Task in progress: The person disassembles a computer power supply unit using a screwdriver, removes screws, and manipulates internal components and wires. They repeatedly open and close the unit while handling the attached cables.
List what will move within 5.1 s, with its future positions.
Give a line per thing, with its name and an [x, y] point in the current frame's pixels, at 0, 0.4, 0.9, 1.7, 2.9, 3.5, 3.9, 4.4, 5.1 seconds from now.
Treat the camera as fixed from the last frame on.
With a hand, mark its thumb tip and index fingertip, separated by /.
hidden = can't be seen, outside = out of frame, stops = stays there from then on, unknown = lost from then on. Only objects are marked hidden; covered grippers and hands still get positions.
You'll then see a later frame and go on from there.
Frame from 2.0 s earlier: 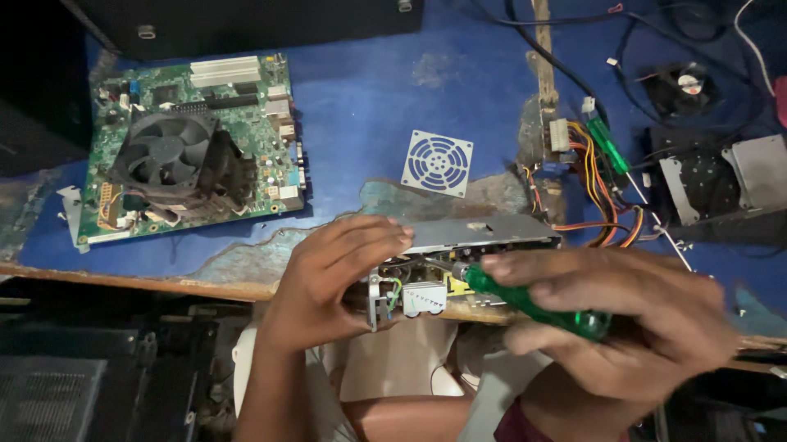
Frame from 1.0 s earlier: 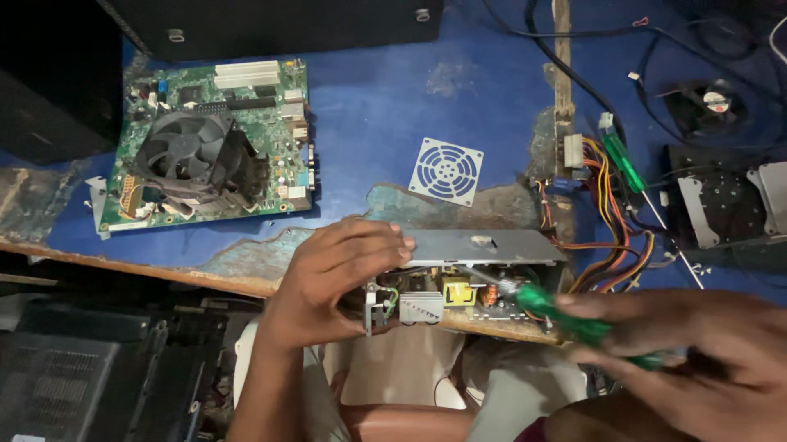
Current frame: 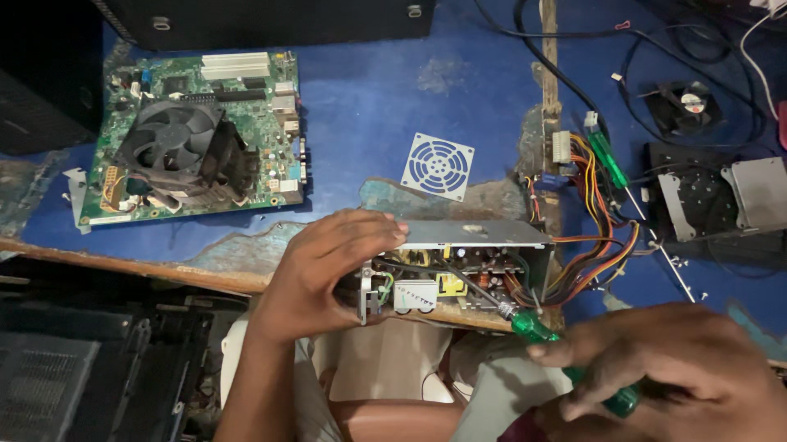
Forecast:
open power supply unit with attached cables: [453, 273] [451, 270] [449, 272] [417, 258] [404, 258] [388, 259] [391, 258] [392, 255] [384, 255]
screwdriver with thick green handle: [531, 327] [524, 319] [507, 327] [450, 247] [424, 229] [333, 181] [360, 193] [365, 188] [347, 173]
left hand: [393, 309]/[400, 238] [393, 307]/[397, 234] [396, 310]/[393, 221] [375, 319]/[365, 203] [365, 309]/[353, 236] [363, 305]/[347, 215] [365, 308]/[353, 229] [366, 307]/[358, 224] [367, 302]/[359, 222]
right hand: [588, 419]/[592, 399] [588, 413]/[583, 393] [572, 398]/[593, 376] [482, 258]/[554, 223] [450, 218]/[541, 184] [338, 122]/[369, 93] [377, 137]/[416, 101] [379, 135]/[424, 112] [374, 93]/[378, 86]

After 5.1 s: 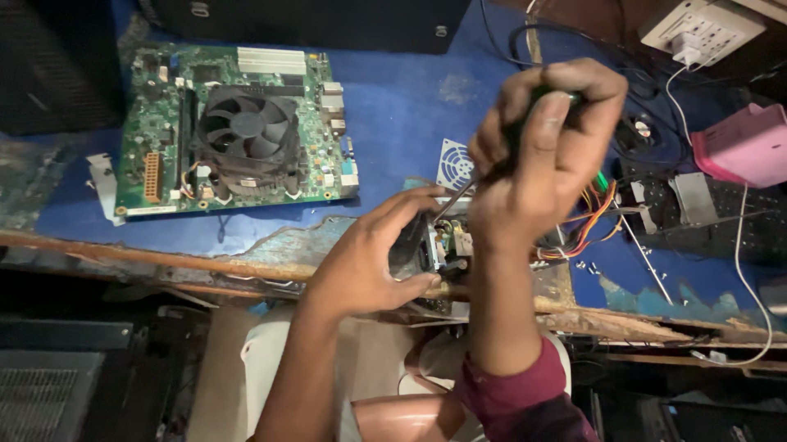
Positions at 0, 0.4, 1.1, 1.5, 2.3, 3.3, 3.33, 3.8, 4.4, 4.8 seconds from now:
open power supply unit with attached cables: [455, 238] [482, 236] [474, 240] [476, 239] [476, 241] [482, 249] stops
screwdriver with thick green handle: [498, 157] [505, 145] [513, 148] [538, 155] [496, 162] [536, 171] [540, 172] [515, 155] stops
left hand: [432, 282]/[435, 209] [434, 279]/[434, 209] [440, 282]/[438, 209] [434, 281]/[434, 213] [417, 209]/[427, 198] [442, 201]/[446, 183] [441, 203]/[446, 183] [442, 206]/[446, 188] [443, 208]/[446, 195] [432, 201]/[438, 185]
right hand: [560, 98]/[542, 94] [599, 87]/[545, 122] [634, 51]/[551, 101] [652, 73]/[593, 160] [498, 111]/[505, 74] [569, 135]/[543, 83] [577, 136]/[547, 78] [452, 144]/[516, 79] [442, 145]/[511, 65] [444, 143]/[519, 67]

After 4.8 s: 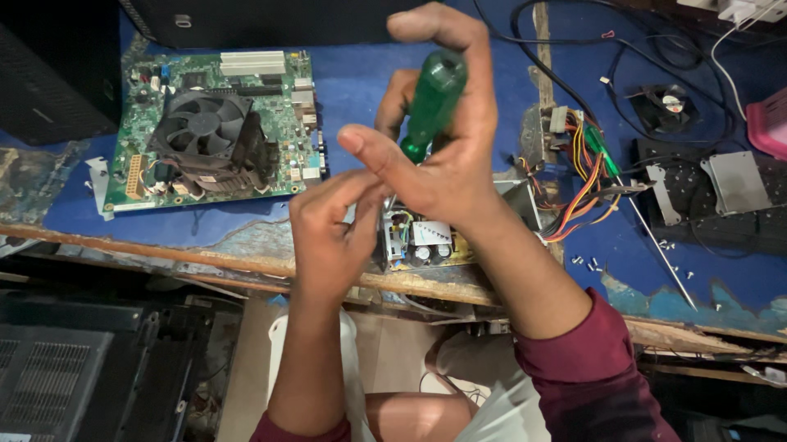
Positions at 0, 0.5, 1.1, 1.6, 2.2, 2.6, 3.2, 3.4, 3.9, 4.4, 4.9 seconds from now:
open power supply unit with attached cables: [443, 239] [444, 241] [445, 240] [451, 232] [455, 230] [453, 226] [453, 231] [455, 231] [446, 237] [446, 230] [464, 228]
screwdriver with thick green handle: [423, 129] [417, 135] [437, 129] [418, 136] [415, 145] [418, 128] [399, 133] [401, 149] [385, 138] [462, 121] [593, 252]
left hand: [381, 189]/[384, 172] [392, 200]/[390, 193] [402, 196]/[395, 181] [391, 189]/[402, 172] [397, 196]/[411, 176] [400, 188]/[395, 168] [405, 192]/[390, 180] [398, 203]/[388, 190] [390, 201]/[381, 191] [411, 300]/[396, 166] [411, 283]/[409, 174]
right hand: [349, 125]/[411, 31] [349, 129]/[407, 42] [366, 124]/[424, 35] [429, 90]/[403, 66] [454, 117]/[418, 111] [413, 116]/[427, 64] [409, 111]/[408, 65] [399, 99]/[384, 83] [358, 150]/[349, 105] [483, 63]/[482, 14] [551, 285]/[549, 246]

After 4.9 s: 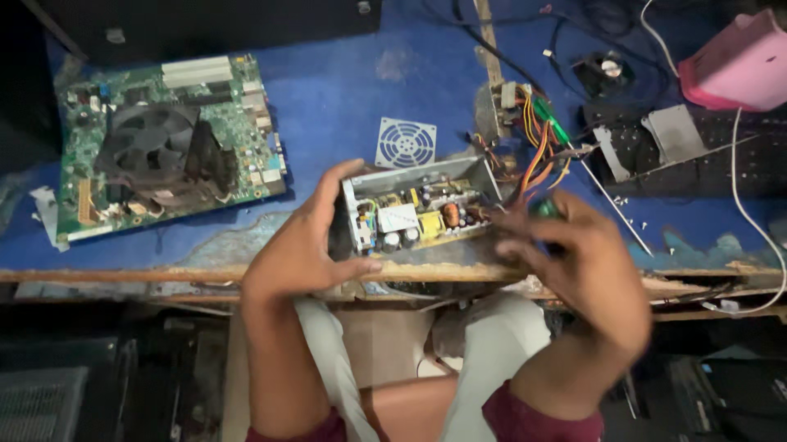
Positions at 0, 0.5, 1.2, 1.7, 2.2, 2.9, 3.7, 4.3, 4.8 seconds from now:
screwdriver with thick green handle: [542, 211] [502, 200] [511, 195] [505, 199] [623, 205] [553, 209] [539, 213] [589, 177] [605, 220]
left hand: [378, 268]/[359, 161] [374, 269]/[361, 168] [379, 276]/[361, 167] [381, 272]/[366, 169] [384, 265]/[371, 167] [380, 266]/[367, 169] [380, 270]/[365, 170] [377, 270]/[362, 168] [366, 259]/[352, 165]
right hand: [509, 249]/[501, 213] [469, 235]/[472, 213] [473, 236]/[477, 210] [471, 229]/[474, 210] [566, 220]/[570, 200] [507, 215]/[507, 193] [505, 220]/[509, 180] [565, 209]/[557, 180] [598, 272]/[580, 240]

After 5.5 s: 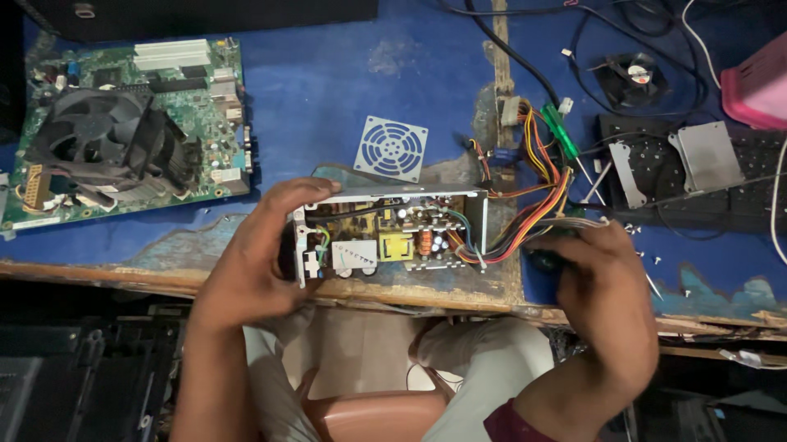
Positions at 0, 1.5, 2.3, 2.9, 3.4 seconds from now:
open power supply unit with attached cables: [391, 235] [407, 216] [414, 198] [404, 192] [399, 173]
left hand: [325, 279]/[327, 193] [299, 284]/[300, 167] [288, 250]/[305, 220] [283, 260]/[286, 192] [277, 232]/[276, 198]
right hand: [573, 271]/[539, 237] [461, 258]/[477, 215] [477, 251]/[490, 236] [467, 243]/[481, 223] [456, 234]/[475, 207]

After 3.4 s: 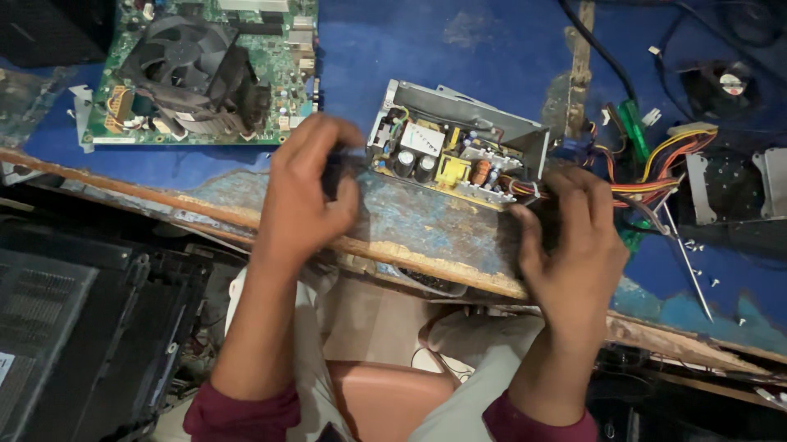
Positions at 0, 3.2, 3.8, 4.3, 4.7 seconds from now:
screwdriver with thick green handle: [631, 235] hidden [651, 233] [540, 242] [461, 242]
left hand: [345, 175]/[353, 140] [263, 227]/[267, 211] [266, 241]/[267, 224] [250, 179]/[234, 168] [334, 189]/[324, 151]

